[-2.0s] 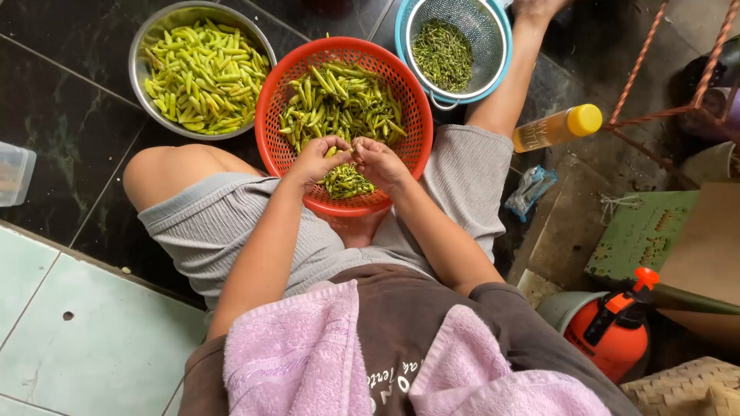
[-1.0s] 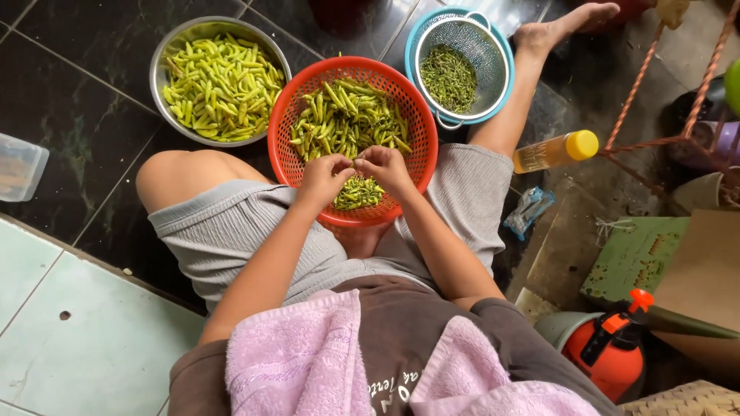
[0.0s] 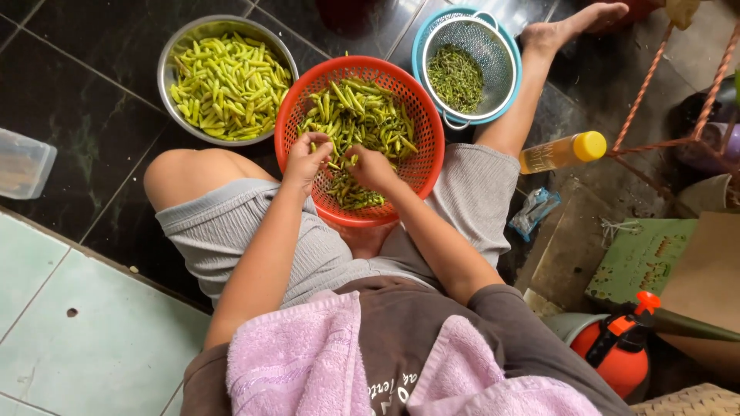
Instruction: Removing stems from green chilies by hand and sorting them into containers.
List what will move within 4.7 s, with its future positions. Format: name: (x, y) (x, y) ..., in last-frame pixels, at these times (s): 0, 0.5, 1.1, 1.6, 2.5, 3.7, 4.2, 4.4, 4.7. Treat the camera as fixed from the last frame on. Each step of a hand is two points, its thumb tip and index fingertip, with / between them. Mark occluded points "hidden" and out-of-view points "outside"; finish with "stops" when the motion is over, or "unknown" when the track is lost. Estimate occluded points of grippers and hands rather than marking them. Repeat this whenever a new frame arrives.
green chili: hidden (339, 161) (312, 137) hidden hidden hidden hidden hidden hidden
left hand: (331, 145)/(327, 138) (358, 164)/(356, 155) (330, 135)/(326, 129) (318, 114)/(303, 98) (363, 163)/(362, 157) (341, 174)/(341, 171) (319, 134)/(313, 116) (368, 173)/(364, 164) (358, 168)/(362, 167)
right hand: (349, 164)/(345, 153) (361, 152)/(362, 153) (359, 155)/(361, 143) (354, 159)/(359, 146) (364, 159)/(367, 157) (371, 179)/(369, 177) (377, 176)/(376, 169) (365, 166)/(367, 162) (364, 162)/(363, 166)

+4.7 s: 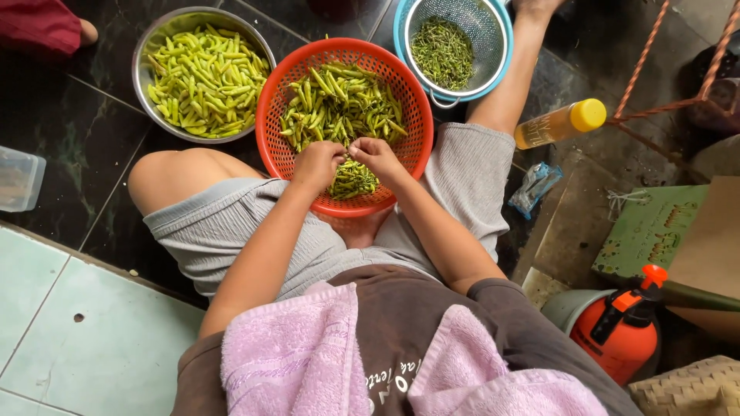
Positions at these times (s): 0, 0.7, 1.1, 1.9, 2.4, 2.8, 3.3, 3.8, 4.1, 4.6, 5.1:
left hand: (342, 156)/(347, 155) (336, 152)/(336, 151) (343, 157)/(346, 163) (338, 148)/(333, 137) (332, 154)/(332, 158) (293, 125)/(273, 94) (349, 162)/(345, 160) (341, 147)/(341, 146) (348, 158)/(346, 152) (336, 150)/(342, 145) (341, 143)/(334, 148)
right hand: (348, 149)/(347, 154) (343, 155)/(346, 156) (347, 144)/(350, 152) (353, 158)/(355, 155) (344, 162)/(345, 159) (344, 193)/(341, 181) (349, 165)/(347, 163) (344, 153)/(345, 150) (349, 146)/(350, 150) (351, 147)/(350, 141) (343, 159)/(340, 144)

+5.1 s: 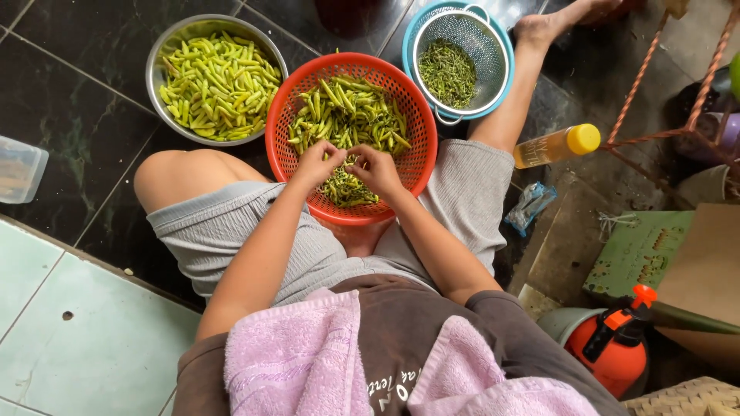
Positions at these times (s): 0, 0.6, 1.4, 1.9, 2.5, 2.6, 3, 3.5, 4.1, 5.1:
left hand: (347, 151)/(339, 155) (347, 159)/(349, 153) (292, 108)/(282, 99) (349, 158)/(342, 145) (351, 168)/(352, 162) (349, 170)/(349, 164) (345, 170)/(345, 162) (349, 165)/(345, 159) (342, 166)/(341, 156) (352, 152)/(356, 154)
right hand: (348, 166)/(346, 152) (349, 157)/(355, 153) (362, 167)/(354, 158) (352, 165)/(354, 160) (354, 156)/(354, 162) (359, 153)/(359, 153) (417, 118)/(461, 77) (737, 160)/outside (361, 171)/(358, 167) (361, 150)/(362, 151)

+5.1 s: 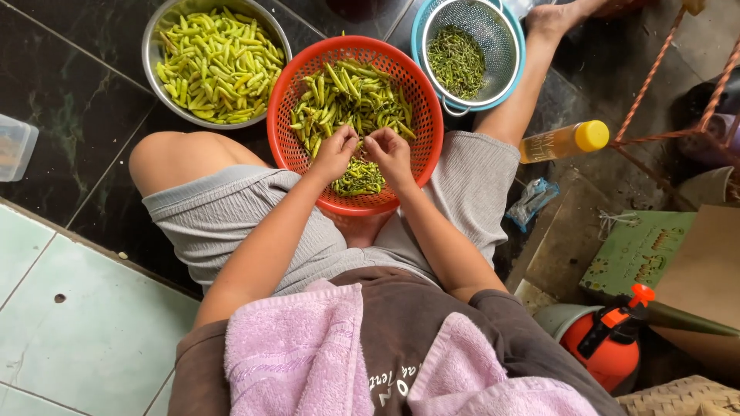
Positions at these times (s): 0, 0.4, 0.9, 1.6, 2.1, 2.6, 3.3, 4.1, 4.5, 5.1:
left hand: (355, 139)/(360, 142) (321, 121)/(328, 128) (333, 148)/(328, 129) (346, 164)/(351, 161) (355, 169)/(351, 165) (361, 160)/(357, 157) (357, 151)/(354, 156) (355, 145)/(355, 145) (344, 132)/(344, 132) (283, 94)/(268, 78)
right hand: (365, 138)/(366, 139) (354, 157)/(354, 149) (351, 187)/(349, 171) (388, 176)/(383, 168) (358, 171)/(361, 160) (364, 150)/(368, 154) (368, 158)/(370, 152) (367, 145)/(367, 145) (376, 153)/(379, 149) (377, 161)/(376, 154)

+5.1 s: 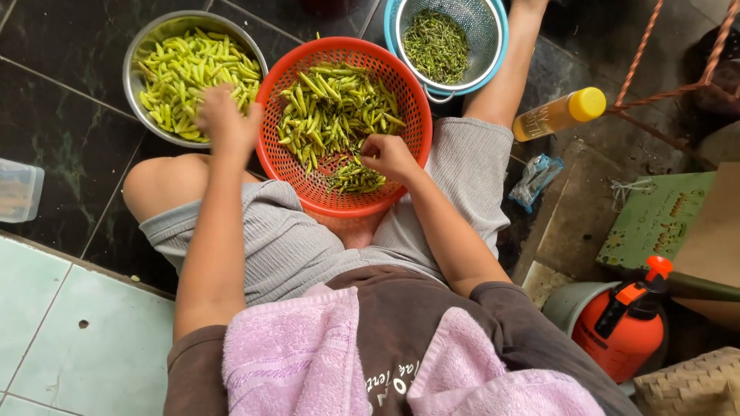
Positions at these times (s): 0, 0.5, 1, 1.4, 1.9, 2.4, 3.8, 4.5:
green chili: hidden hidden hidden (331, 159) (342, 150) (346, 160) hidden hidden
left hand: (259, 105)/(242, 91) (348, 149)/(349, 151) (335, 141)/(328, 140) (338, 162)/(338, 152) (345, 149)/(345, 145) (349, 153)/(349, 149) (279, 98)/(274, 94) (358, 165)/(353, 153)
right hand: (362, 159)/(361, 152) (350, 149)/(348, 149) (344, 188)/(343, 176) (343, 168)/(343, 158) (346, 147)/(346, 143) (349, 150)/(352, 156) (382, 145)/(378, 138) (360, 163)/(364, 162)

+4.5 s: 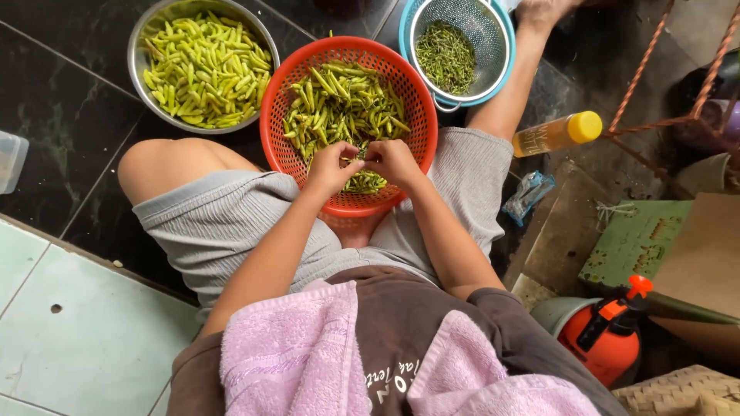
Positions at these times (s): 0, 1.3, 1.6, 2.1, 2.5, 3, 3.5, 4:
green chili: hidden hidden hidden hidden hidden hidden (354, 157) (326, 139)
left hand: (362, 164)/(358, 152) (357, 158)/(356, 150) (353, 155)/(354, 151) (357, 162)/(352, 155) (365, 155)/(360, 153) (357, 158)/(352, 150) (363, 160)/(360, 151) (329, 118)/(332, 115)
right hand: (364, 163)/(368, 162) (355, 148)/(357, 149) (360, 155)/(361, 155) (361, 164)/(362, 164) (361, 152)/(364, 161) (384, 177)/(379, 175) (362, 163)/(362, 158) (380, 154)/(378, 148)

